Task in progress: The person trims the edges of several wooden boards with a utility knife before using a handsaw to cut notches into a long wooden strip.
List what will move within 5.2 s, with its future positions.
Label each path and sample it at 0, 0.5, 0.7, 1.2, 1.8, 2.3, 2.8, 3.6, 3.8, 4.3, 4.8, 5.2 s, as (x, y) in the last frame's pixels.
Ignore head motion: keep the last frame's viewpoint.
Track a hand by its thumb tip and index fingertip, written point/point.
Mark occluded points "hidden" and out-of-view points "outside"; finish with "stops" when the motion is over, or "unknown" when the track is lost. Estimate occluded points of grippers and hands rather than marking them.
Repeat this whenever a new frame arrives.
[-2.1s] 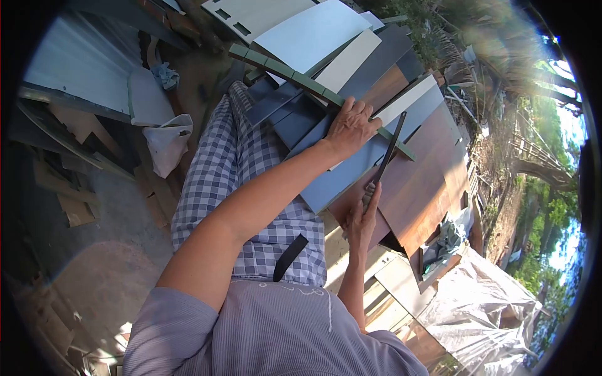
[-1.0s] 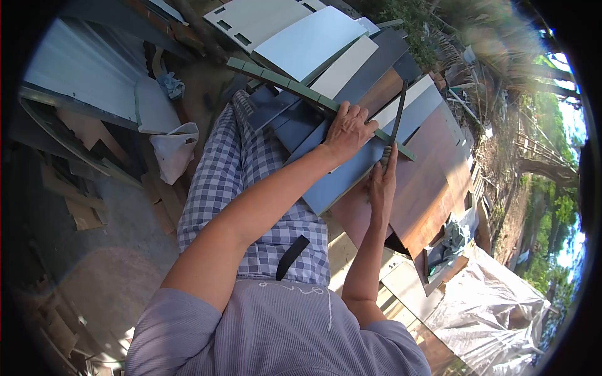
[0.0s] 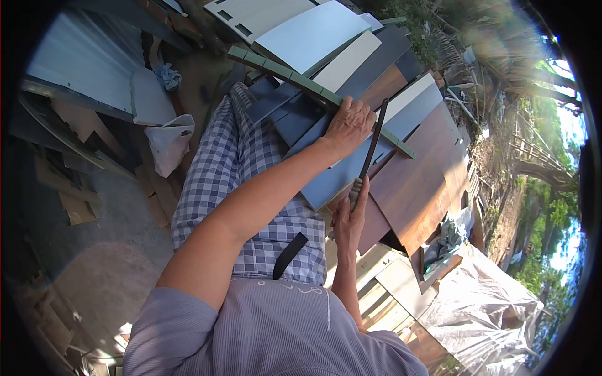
long green notched wooden strip: (325, 94) (325, 94) (324, 95) (323, 92) (326, 99) (353, 121) stops
narrow handsaw with wrapped handle: (371, 152) (379, 128) (372, 144) (374, 135) (375, 141) (393, 149) (378, 148) (375, 151) (377, 142) (375, 148) (375, 151) (379, 135)
left hand: (364, 122)/(366, 119) (365, 123)/(367, 118) (366, 124)/(366, 119) (365, 125)/(364, 120) (333, 114)/(340, 102) (365, 134)/(366, 127) stops
right hand: (347, 198)/(368, 178) (352, 171)/(373, 151) (348, 187)/(368, 166) (353, 177)/(372, 157) (352, 186)/(371, 166) (370, 193)/(390, 173) (358, 196)/(376, 174) (354, 198)/(371, 176) (357, 189)/(374, 168) (356, 195)/(373, 173) (354, 196)/(371, 174) (358, 180)/(376, 159)

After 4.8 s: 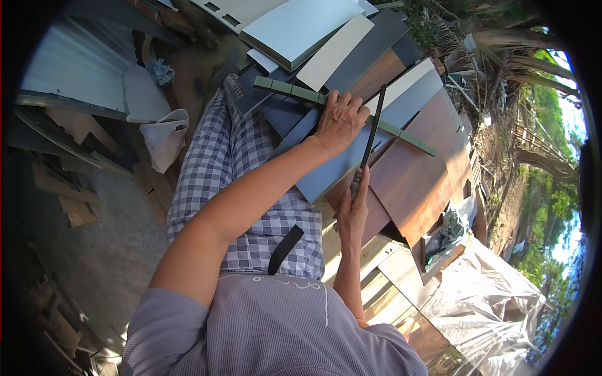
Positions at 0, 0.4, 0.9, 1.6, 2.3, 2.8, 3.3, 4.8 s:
narrow handsaw with wrapped handle: (372, 139) (376, 122) (379, 112) (378, 113) (377, 116) (374, 125) (369, 141) (375, 117)
right hand: (350, 187)/(368, 164) (354, 171)/(373, 148) (356, 161)/(375, 138) (357, 162)/(375, 138) (356, 164)/(374, 141) (353, 173)/(372, 150) (347, 189)/(365, 166) (354, 165)/(371, 142)

